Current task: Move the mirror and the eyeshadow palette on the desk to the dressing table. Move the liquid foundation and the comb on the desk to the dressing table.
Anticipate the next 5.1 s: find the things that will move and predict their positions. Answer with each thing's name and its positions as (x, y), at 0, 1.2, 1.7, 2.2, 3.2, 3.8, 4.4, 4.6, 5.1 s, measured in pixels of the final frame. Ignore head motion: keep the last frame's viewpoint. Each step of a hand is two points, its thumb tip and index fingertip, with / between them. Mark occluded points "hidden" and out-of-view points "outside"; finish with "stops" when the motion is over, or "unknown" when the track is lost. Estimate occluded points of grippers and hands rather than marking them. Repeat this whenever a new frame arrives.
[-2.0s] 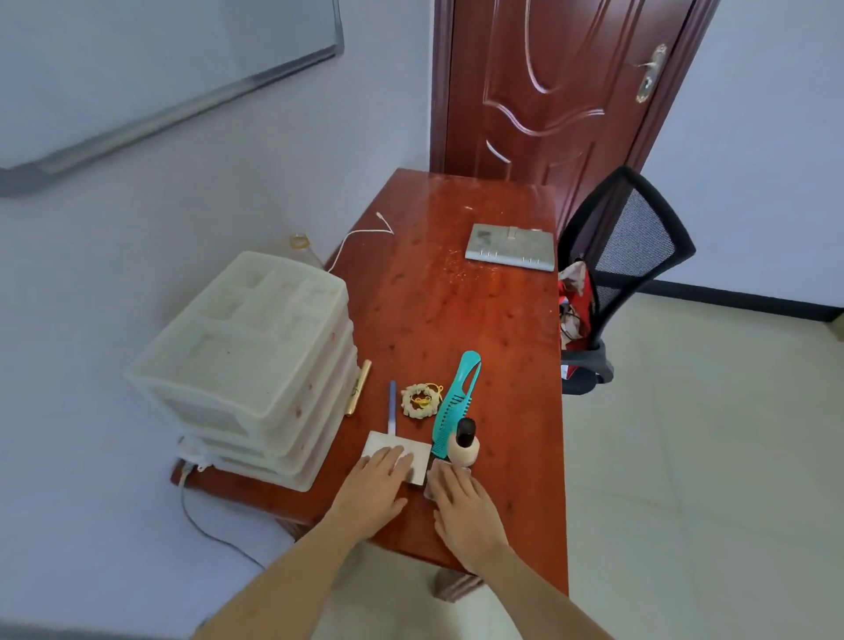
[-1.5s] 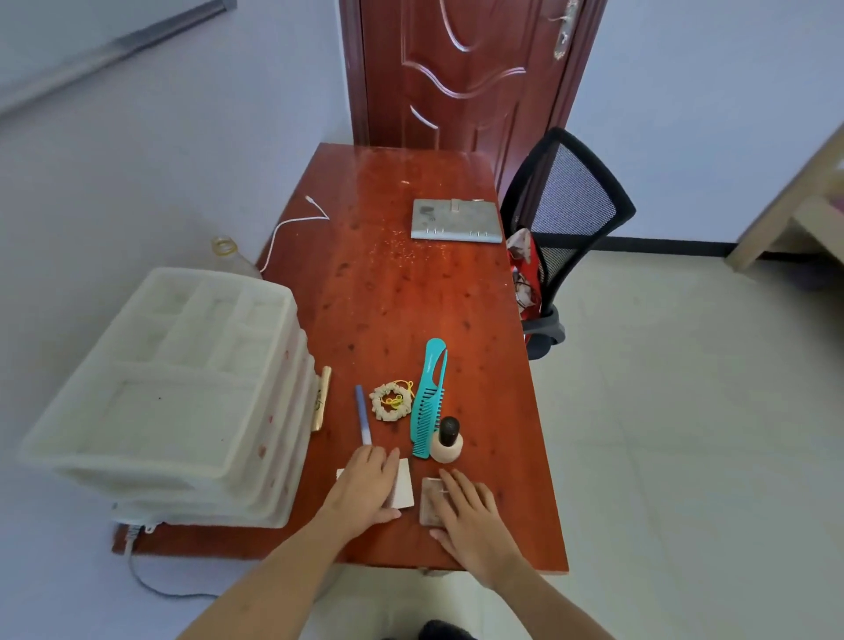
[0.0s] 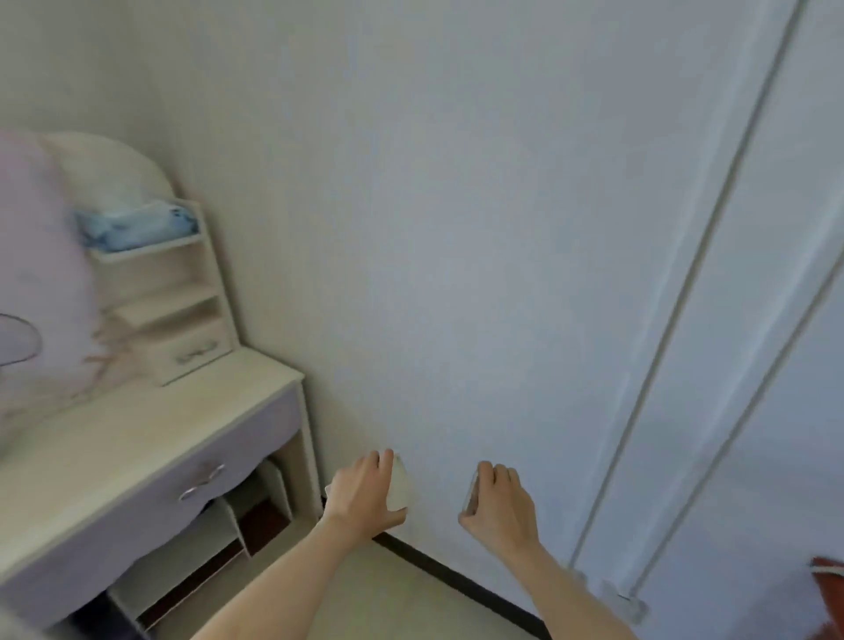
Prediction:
flat rectangular silver mirror: (394, 486) outside outside (5, 489) outside stops
small pink-brown eyeshadow palette: (472, 495) (32, 467) (24, 459) (33, 468) (24, 475) stops
left hand: (406, 499)/(390, 452) outside outside (13, 493)/outside (30, 438)/(28, 419) (239, 381)/(266, 362) outside/(618, 586) outside outside
right hand: (470, 510)/(478, 486) (38, 486)/(26, 462) (24, 478)/(24, 453) (28, 489)/(25, 460) (64, 434)/(76, 421) (272, 389)/(304, 376) outside outside outside

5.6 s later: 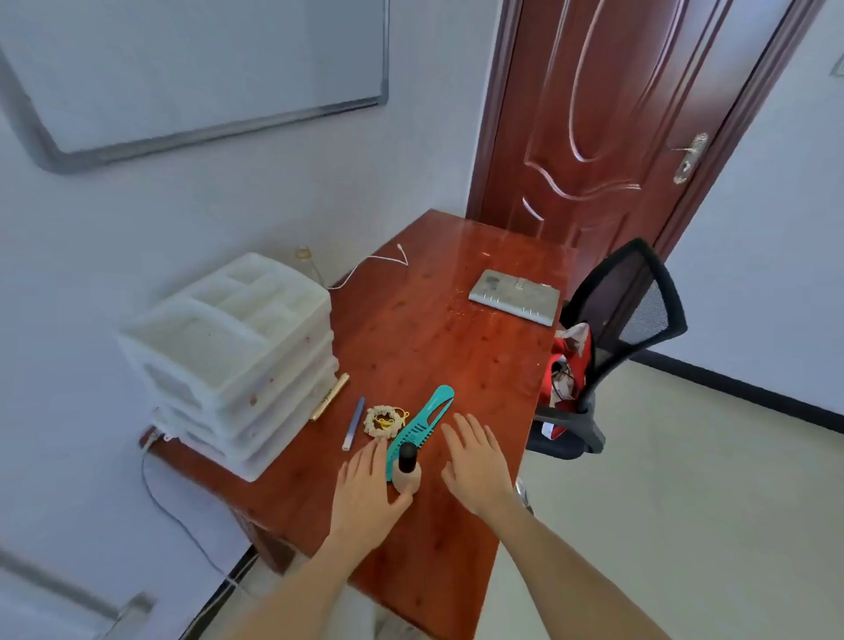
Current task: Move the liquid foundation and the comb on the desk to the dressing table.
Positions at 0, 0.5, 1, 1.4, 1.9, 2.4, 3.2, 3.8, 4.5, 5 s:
foundation bottle with black cap: (406, 470) (408, 471) (406, 470) (360, 483) outside hidden hidden hidden hidden hidden
teal plastic comb set: (421, 426) (417, 422) (437, 447) (423, 459) outside hidden hidden hidden hidden hidden
left hand: (416, 478)/(389, 438) (428, 475)/(411, 454) (425, 468)/(401, 445) (379, 487)/(364, 474) outside unknown
right hand: (443, 458)/(443, 420) (429, 440)/(407, 410) (429, 461)/(428, 433) (412, 469)/(417, 447) outside unknown

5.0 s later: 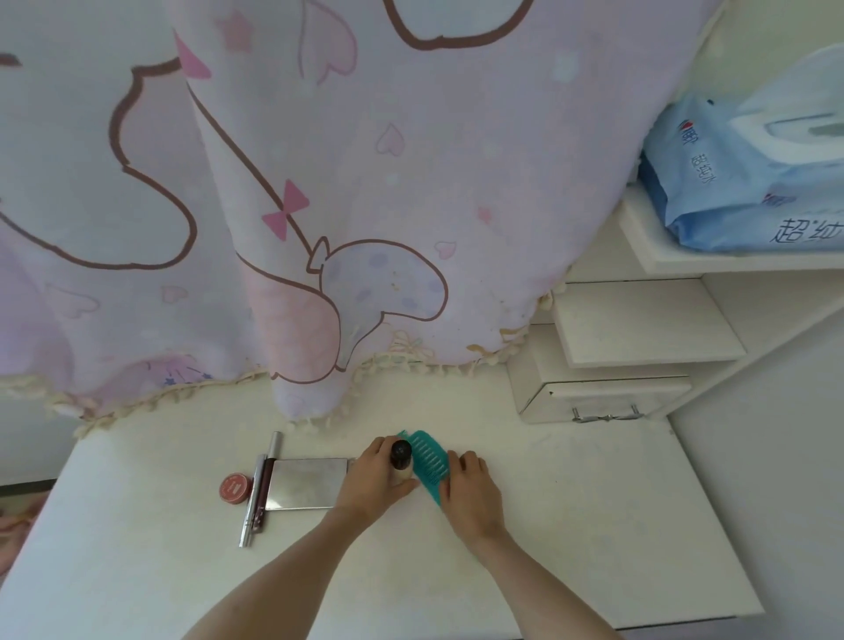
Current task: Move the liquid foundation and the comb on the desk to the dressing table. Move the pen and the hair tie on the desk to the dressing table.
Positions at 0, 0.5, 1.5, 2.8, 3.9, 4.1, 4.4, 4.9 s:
teal plastic comb set: (435, 472) (432, 502) stops
left hand: (419, 478)/(406, 441) (405, 497)/(380, 423) outside unknown
right hand: (441, 496)/(447, 476) (455, 506)/(460, 465) outside unknown

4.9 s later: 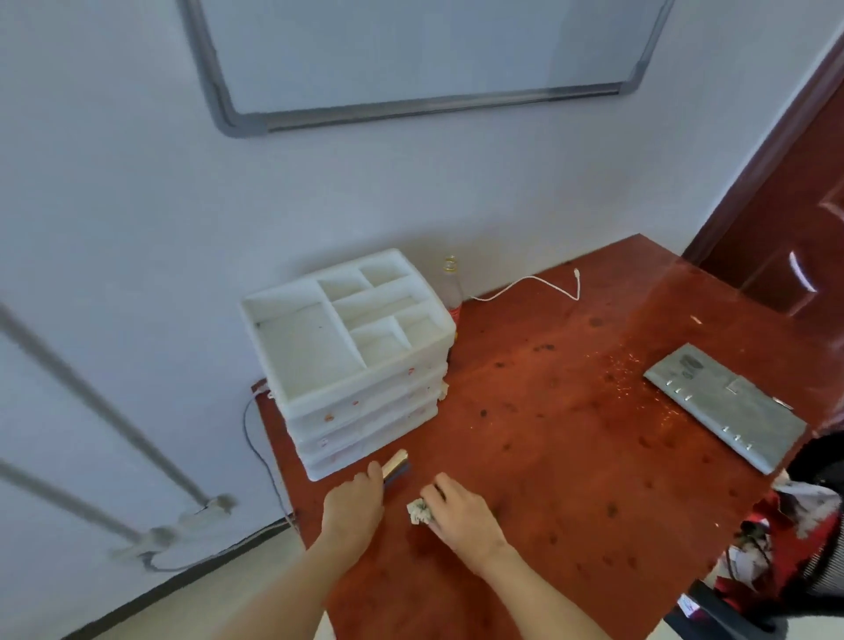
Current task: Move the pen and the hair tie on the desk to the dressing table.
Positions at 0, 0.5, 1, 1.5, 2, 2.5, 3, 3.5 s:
blue pen: (397, 474) outside hidden hidden hidden hidden hidden hidden
cream-gold pen: (393, 463) outside hidden hidden hidden hidden hidden hidden
cream frilly hair tie with yellow bands: (421, 511) outside hidden hidden hidden hidden hidden hidden
left hand: (372, 487)/(373, 471) outside unknown
right hand: (432, 537)/(431, 512) outside unknown

